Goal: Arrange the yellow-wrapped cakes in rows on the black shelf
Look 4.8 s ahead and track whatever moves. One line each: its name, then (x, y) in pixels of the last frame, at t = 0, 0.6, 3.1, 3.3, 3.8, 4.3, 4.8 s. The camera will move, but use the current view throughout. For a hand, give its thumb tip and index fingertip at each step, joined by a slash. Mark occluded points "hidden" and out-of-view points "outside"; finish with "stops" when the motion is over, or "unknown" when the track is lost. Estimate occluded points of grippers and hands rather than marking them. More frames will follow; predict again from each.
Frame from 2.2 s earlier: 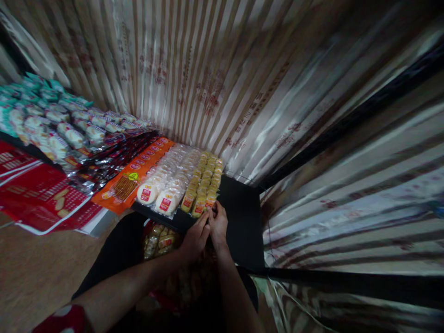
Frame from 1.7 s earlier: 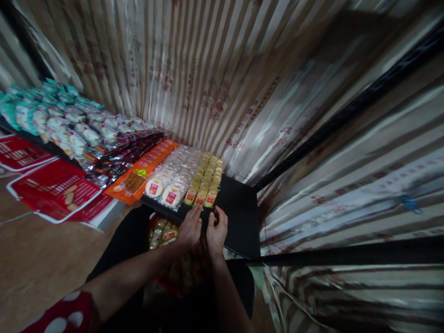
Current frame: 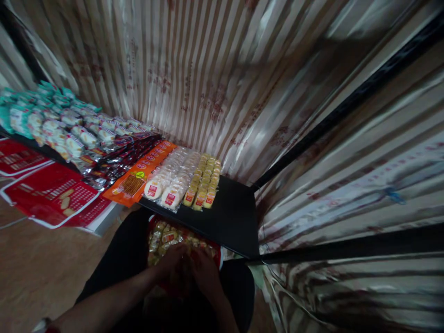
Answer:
yellow-wrapped cake: hidden (218, 237) (224, 170) stops
left hand: (186, 248)/(188, 254) (206, 237)/(206, 233) unknown
right hand: (194, 262)/(191, 249) (220, 240)/(229, 232) (224, 217)/(222, 210) (210, 244)/(205, 235) (185, 244)/(182, 237) (188, 243)/(187, 231) (203, 252)/(200, 246)

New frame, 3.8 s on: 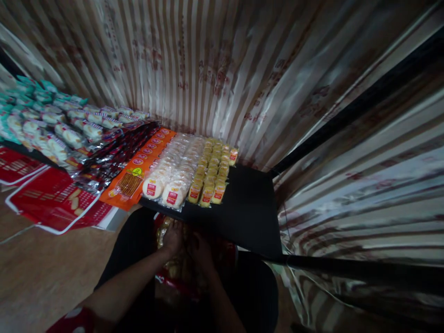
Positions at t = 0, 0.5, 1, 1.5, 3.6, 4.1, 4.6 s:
yellow-wrapped cake: hidden hidden (204, 258) (236, 239) (234, 160) stops
left hand: (180, 237)/(185, 226) (188, 244)/(199, 238) (196, 248)/(198, 235) (234, 238)/(244, 228) unknown
right hand: (196, 242)/(191, 234) (198, 242)/(196, 228) (214, 259)/(210, 249) (235, 242)/(234, 229) unknown

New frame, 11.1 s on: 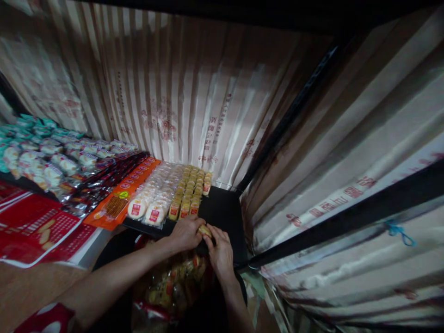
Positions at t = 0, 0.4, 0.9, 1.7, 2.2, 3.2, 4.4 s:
yellow-wrapped cake: (205, 230) (214, 201) (208, 190) (205, 192) (205, 192) (205, 192) hidden
yellow-wrapped cake: hidden hidden hidden hidden hidden (183, 260) (207, 194)
left hand: (199, 232)/(205, 223) (215, 220)/(213, 208) unknown
right hand: (208, 235)/(207, 226) (215, 204)/(215, 203) (209, 194)/(208, 192) (205, 220)/(205, 210) (169, 289)/(165, 282) (182, 269)/(183, 258) (209, 202)/(211, 196)

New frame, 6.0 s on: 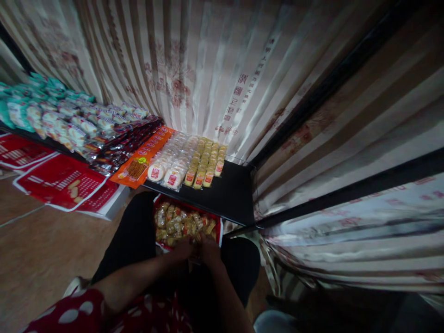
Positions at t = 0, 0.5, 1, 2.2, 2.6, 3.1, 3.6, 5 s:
yellow-wrapped cake: hidden (198, 229) (210, 218) (221, 173) stops
left hand: (196, 248)/(195, 245) (193, 228)/(192, 224) (205, 225)/(200, 215) (221, 192)/(222, 180) (220, 192)/(222, 181) (210, 207)/(218, 205) (181, 249)/(182, 251) (178, 252)/(177, 252)
right hand: (204, 244)/(200, 233) (204, 235)/(205, 221) (214, 219)/(219, 212) (224, 174)/(227, 167) (223, 175)/(223, 175) (222, 183)/(223, 181) (194, 248)/(193, 238) (185, 252)/(183, 240)

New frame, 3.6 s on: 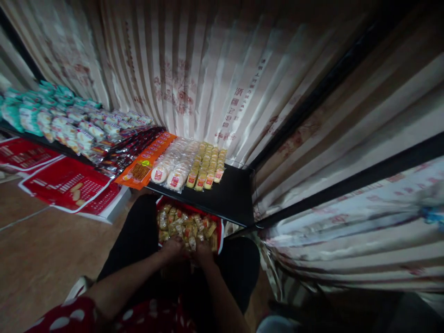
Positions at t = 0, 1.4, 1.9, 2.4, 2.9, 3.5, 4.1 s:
left hand: (183, 251)/(183, 252) (180, 253)/(179, 253) (176, 251)/(176, 253) (176, 239)/(178, 240) (165, 217)/(162, 208) (184, 225)/(186, 215) (195, 218)/(195, 211)
right hand: (195, 249)/(194, 240) (187, 253)/(185, 241) (189, 251)/(184, 241) (186, 245)/(184, 238) (192, 232)/(190, 229) (194, 230)/(192, 224) (198, 217)/(196, 212)

